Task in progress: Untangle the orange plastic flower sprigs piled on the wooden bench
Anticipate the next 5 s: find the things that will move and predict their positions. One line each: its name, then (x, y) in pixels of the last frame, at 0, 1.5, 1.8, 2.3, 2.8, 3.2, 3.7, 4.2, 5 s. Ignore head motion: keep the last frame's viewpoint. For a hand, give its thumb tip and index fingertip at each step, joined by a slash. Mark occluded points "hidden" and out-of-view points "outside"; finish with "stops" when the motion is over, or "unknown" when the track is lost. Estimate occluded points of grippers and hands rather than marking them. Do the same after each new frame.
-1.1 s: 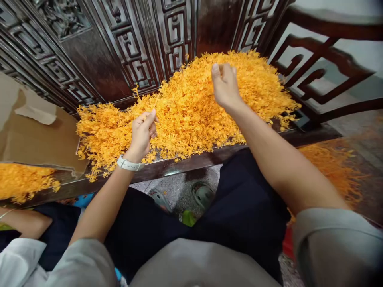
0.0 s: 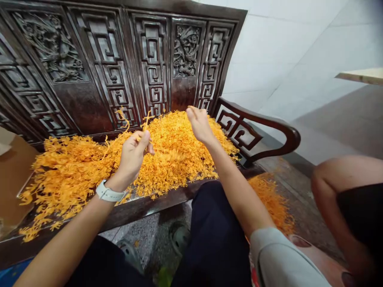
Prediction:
orange branched plastic flower sprig: (136, 128) (130, 122) (134, 121) (139, 123) (90, 120) (102, 120) (88, 125) (119, 129) hidden
left hand: (151, 133)/(149, 143) (132, 118)/(128, 127) (149, 120)/(149, 128) (146, 118)/(146, 129) (101, 124)/(102, 132) (110, 118)/(112, 124) (98, 116)/(101, 127) (128, 130)/(132, 138) (120, 190)/(143, 171)
right hand: (188, 110)/(188, 112) (177, 121)/(169, 132) (167, 132)/(154, 151) (162, 134)/(168, 147) (166, 134)/(170, 146) (171, 129)/(165, 139) (141, 196)/(153, 199) (165, 146)/(162, 149) unknown

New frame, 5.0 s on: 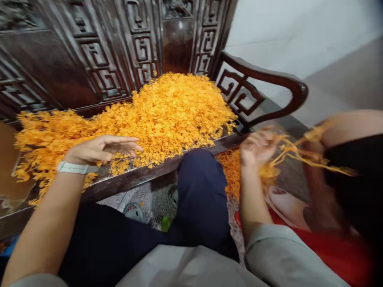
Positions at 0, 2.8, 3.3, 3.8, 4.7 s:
left hand: (111, 161)/(134, 141) (92, 142)/(88, 137) (96, 147)/(88, 141) (81, 144)/(79, 141) (99, 162)/(83, 135)

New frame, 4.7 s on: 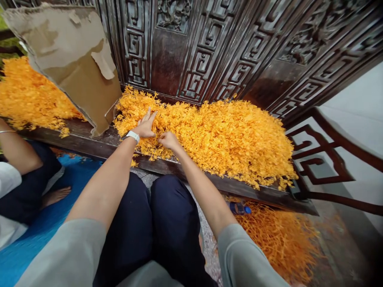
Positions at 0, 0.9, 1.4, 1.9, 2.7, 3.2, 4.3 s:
small orange plastic flower sprig: hidden hidden hidden (163, 141) (199, 158) (216, 161) (199, 121)
left hand: (155, 139)/(157, 113) (155, 130)/(145, 104) (156, 130)/(155, 107) (157, 123)/(151, 104) (158, 122)/(147, 106) (233, 139)/(220, 142) (204, 111)/(203, 119)
right hand: (158, 141)/(158, 143) (161, 127)/(166, 132) (162, 137)/(164, 135) (159, 133)/(169, 141) (207, 133)/(202, 149) (223, 141)/(216, 153) (269, 190)/(242, 191)

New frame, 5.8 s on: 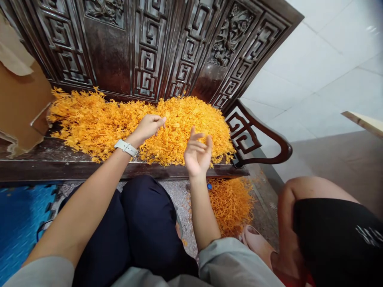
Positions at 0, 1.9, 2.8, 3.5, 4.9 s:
small orange plastic flower sprig: (163, 124) (165, 126) (162, 123) (173, 125) (155, 121)
left hand: (166, 120)/(163, 129) (172, 121)/(166, 130) (166, 114)/(159, 124) (173, 117)/(170, 121) (161, 118)/(160, 116)
right hand: (207, 144)/(204, 136) (201, 137)/(194, 141) unknown

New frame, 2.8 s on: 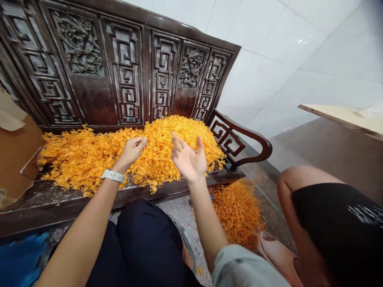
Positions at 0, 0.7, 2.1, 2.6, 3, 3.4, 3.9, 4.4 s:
small orange plastic flower sprig: (145, 147) (155, 147) (140, 146) (145, 156) (113, 146) (132, 147) (141, 162) (123, 138)
left hand: (148, 138)/(143, 148) (154, 140)/(153, 144) (145, 143)/(143, 141) (139, 136)/(138, 140) (115, 137)/(109, 141) (131, 138)/(127, 136) (136, 135)/(135, 136) (126, 134)/(121, 134)

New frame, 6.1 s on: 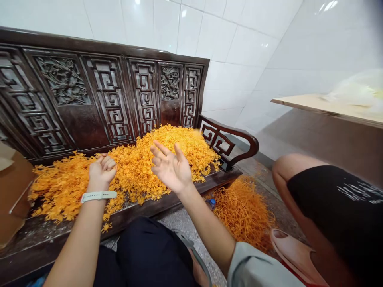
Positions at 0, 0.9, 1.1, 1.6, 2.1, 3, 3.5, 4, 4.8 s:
small orange plastic flower sprig: (109, 166) (114, 158) (126, 166) (102, 162) (146, 169) hidden hidden hidden hidden
left hand: (108, 155)/(103, 155) (110, 149)/(106, 151) (123, 150)/(120, 151) (102, 155)/(97, 155) (145, 163)/(145, 163) unknown
right hand: (171, 154)/(149, 164) (148, 180)/(149, 177) (141, 177)/(138, 187) outside/(180, 286) (160, 191)/(159, 188) (208, 212)/(199, 213) (197, 192)/(196, 195) (119, 181)/(123, 178) (129, 171)/(135, 172)

